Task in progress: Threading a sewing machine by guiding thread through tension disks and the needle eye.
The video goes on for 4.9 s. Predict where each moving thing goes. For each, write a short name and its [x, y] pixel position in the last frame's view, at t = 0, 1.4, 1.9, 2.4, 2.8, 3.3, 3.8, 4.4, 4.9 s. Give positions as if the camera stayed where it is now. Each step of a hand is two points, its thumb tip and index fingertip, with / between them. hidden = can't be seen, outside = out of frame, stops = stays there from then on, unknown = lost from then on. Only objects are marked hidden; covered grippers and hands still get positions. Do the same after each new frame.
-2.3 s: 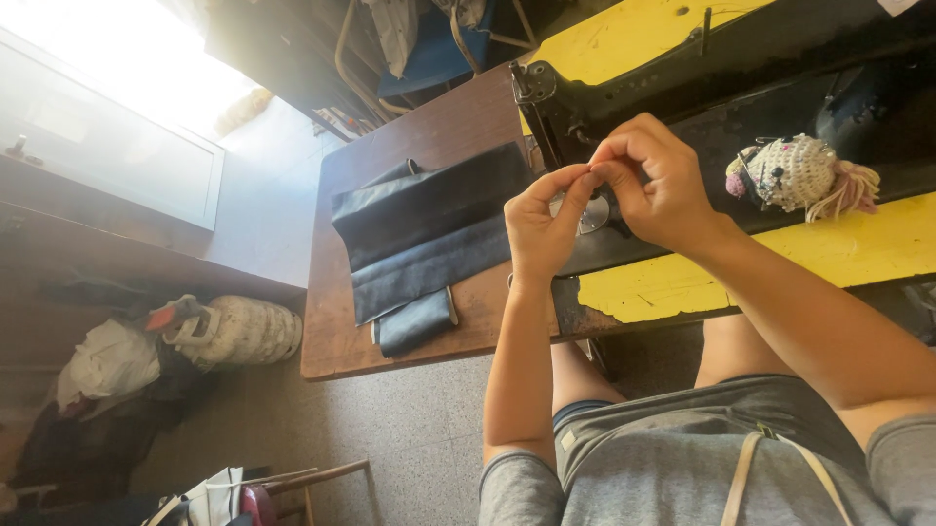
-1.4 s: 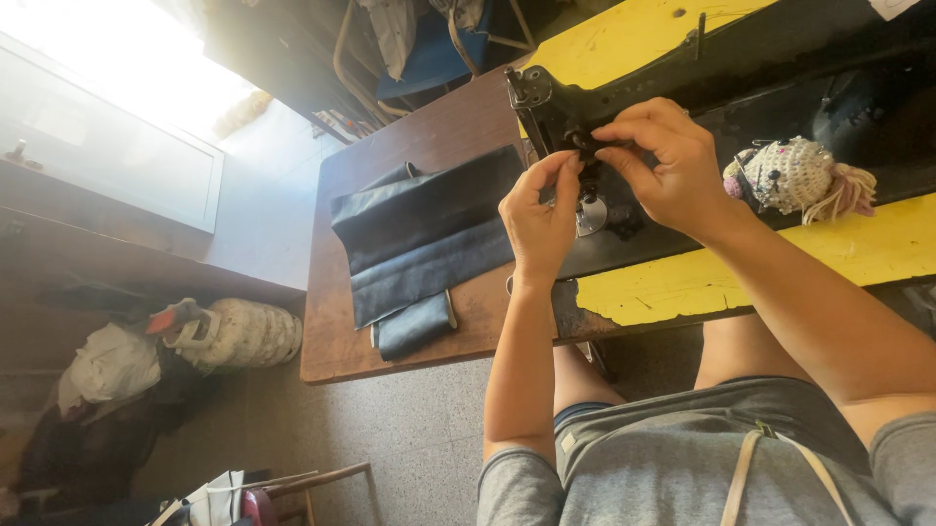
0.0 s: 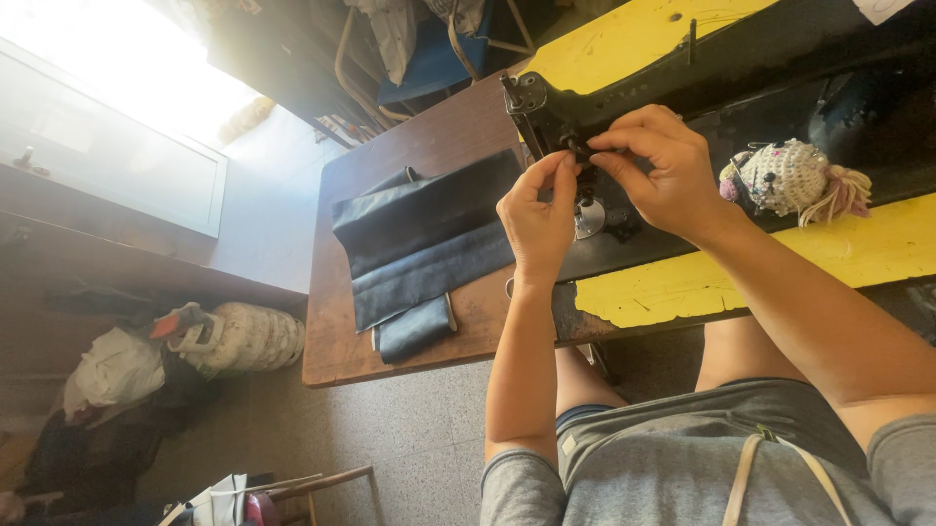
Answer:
left hand: [568, 159]/[572, 155] [573, 159]/[574, 153] [572, 160]/[574, 152] [574, 160]/[576, 152] [576, 159]/[575, 151] [576, 159]/[576, 151] [575, 159]/[575, 162] [576, 163]/[573, 154] [561, 172]/[559, 169]
right hand: [595, 146]/[594, 143] [586, 148]/[589, 142] [584, 138]/[582, 140] [595, 139]/[595, 140] [600, 140]/[583, 139] [589, 136]/[588, 138] [597, 138]/[595, 138] [604, 130]/[600, 130] [608, 167]/[609, 148]

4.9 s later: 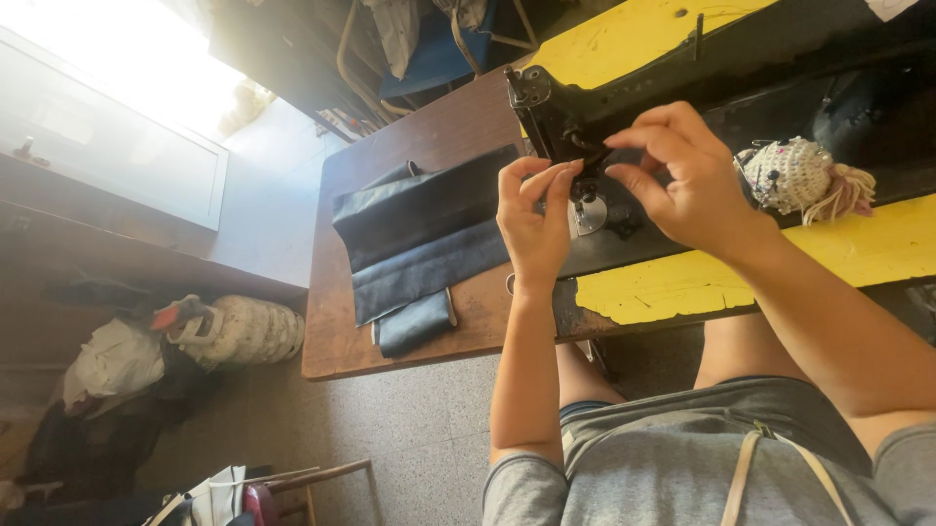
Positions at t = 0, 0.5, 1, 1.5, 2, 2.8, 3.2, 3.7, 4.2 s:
thin dark sewing thread: [589, 159] [577, 208] [583, 197] [587, 187] [596, 145] stops
left hand: [564, 167]/[562, 164] [575, 215]/[551, 218] [593, 216]/[579, 199] [583, 198]/[582, 190] [572, 170]/[570, 163] [572, 164]/[574, 156] stops
right hand: [611, 163]/[613, 144] [580, 222]/[579, 196] [588, 196]/[596, 192] [593, 185]/[597, 184] [620, 120]/[622, 116] [619, 122]/[623, 125] stops

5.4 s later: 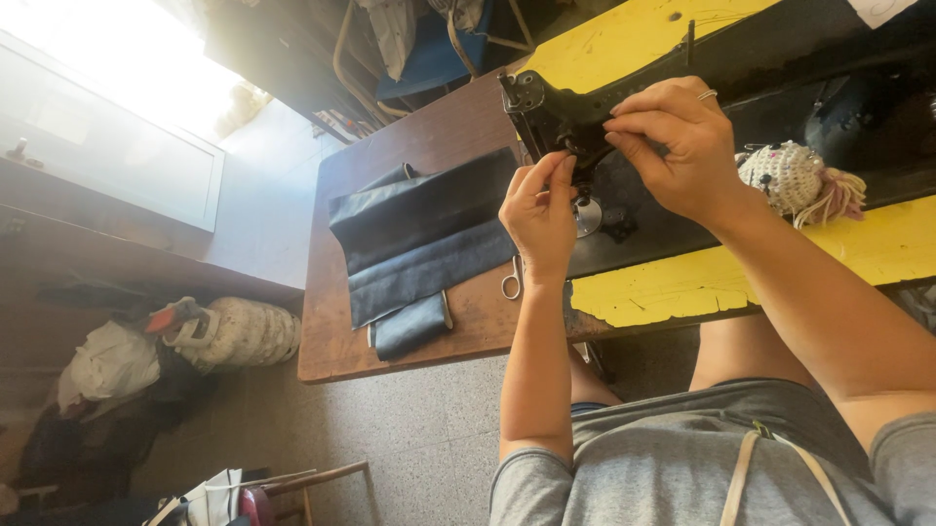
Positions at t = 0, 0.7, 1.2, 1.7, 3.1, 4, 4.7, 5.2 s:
right hand: [606, 126]/[609, 128] [590, 151]/[593, 145] [590, 149]/[594, 144] [587, 152]/[586, 143] [587, 153]/[586, 144] [589, 135]/[590, 144] [582, 147]/[585, 136] [582, 134]/[588, 149]

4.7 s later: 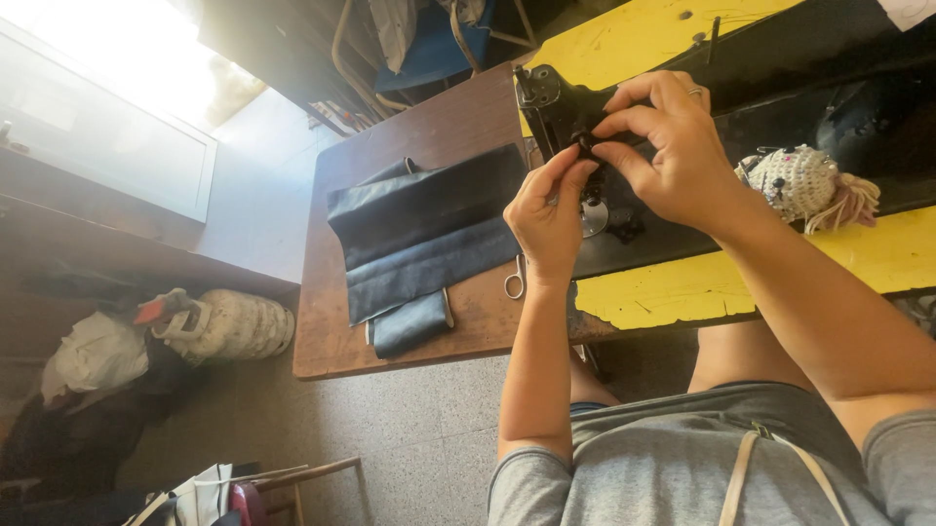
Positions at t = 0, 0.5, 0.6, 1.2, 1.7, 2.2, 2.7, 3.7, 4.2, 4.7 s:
thin dark sewing thread: [586, 149] [584, 150] [583, 149] [593, 149] [586, 171] [585, 186] [601, 167] [623, 177] [623, 175] [621, 169]
left hand: [584, 165]/[574, 151] [583, 166]/[576, 151] [582, 168]/[577, 151] [578, 165]/[581, 158] [578, 183]/[578, 173] [586, 196]/[584, 189] [580, 187]/[584, 184] [577, 169]/[579, 163] stops
right hand: [595, 146]/[598, 135] [597, 133]/[602, 149] [599, 134]/[602, 144] [612, 132]/[616, 136] [596, 190]/[592, 146] [586, 172]/[592, 185] [623, 148]/[628, 157] [672, 195]/[677, 197] [670, 195]/[673, 196] [665, 185]/[670, 186]

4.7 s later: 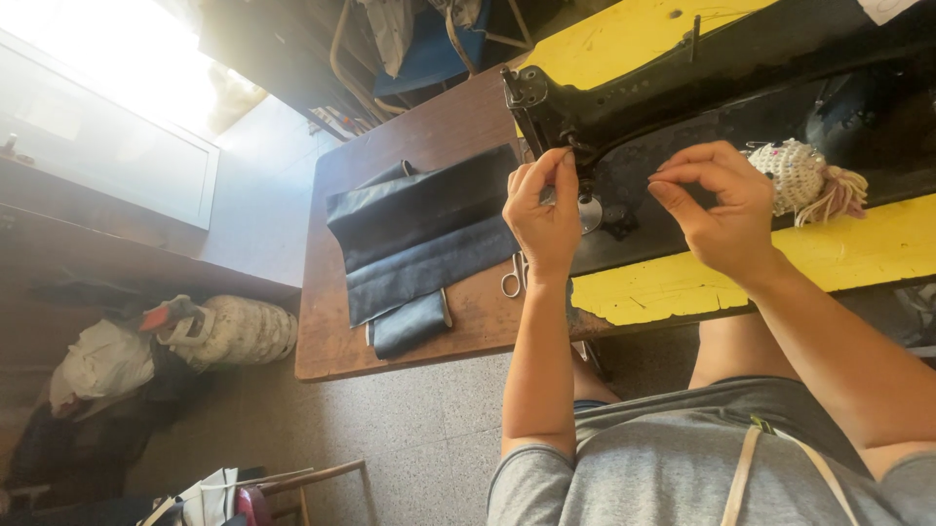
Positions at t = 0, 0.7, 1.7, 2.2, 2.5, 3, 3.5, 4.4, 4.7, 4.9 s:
thin dark sewing thread: [608, 165] [576, 149] [577, 148] [578, 146] [579, 146] [575, 147] [570, 158] [589, 140] [575, 150] [572, 151]
right hand: [652, 180]/[657, 181] [597, 146]/[606, 129] [586, 153]/[586, 138] [586, 150]/[587, 138] [586, 150]/[589, 138] [591, 144]/[596, 136] [571, 165]/[567, 141] [617, 119]/[619, 119] [595, 152]/[600, 130] [595, 150]/[602, 132]

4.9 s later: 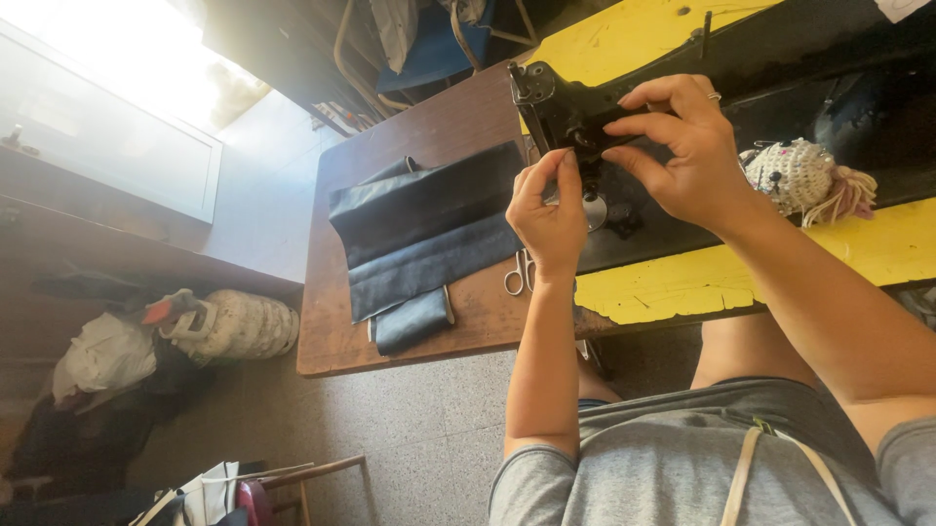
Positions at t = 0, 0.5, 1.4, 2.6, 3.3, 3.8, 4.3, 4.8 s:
thin dark sewing thread: [579, 148] [581, 150] [585, 150] [587, 147] [576, 197] [579, 188] [566, 163] [576, 154]
left hand: [566, 159]/[569, 155] [571, 160]/[574, 154] [569, 161]/[573, 155] [570, 157]/[575, 153] [575, 209]/[572, 202] [574, 197]/[572, 190] [564, 175]/[563, 168] [566, 164]/[567, 158]
right hand: [603, 147]/[609, 129] [594, 146]/[594, 129] [606, 144]/[613, 143] [603, 145]/[613, 138] [577, 203]/[583, 196] [601, 195]/[614, 179] [593, 150]/[602, 132] [594, 150]/[601, 134]

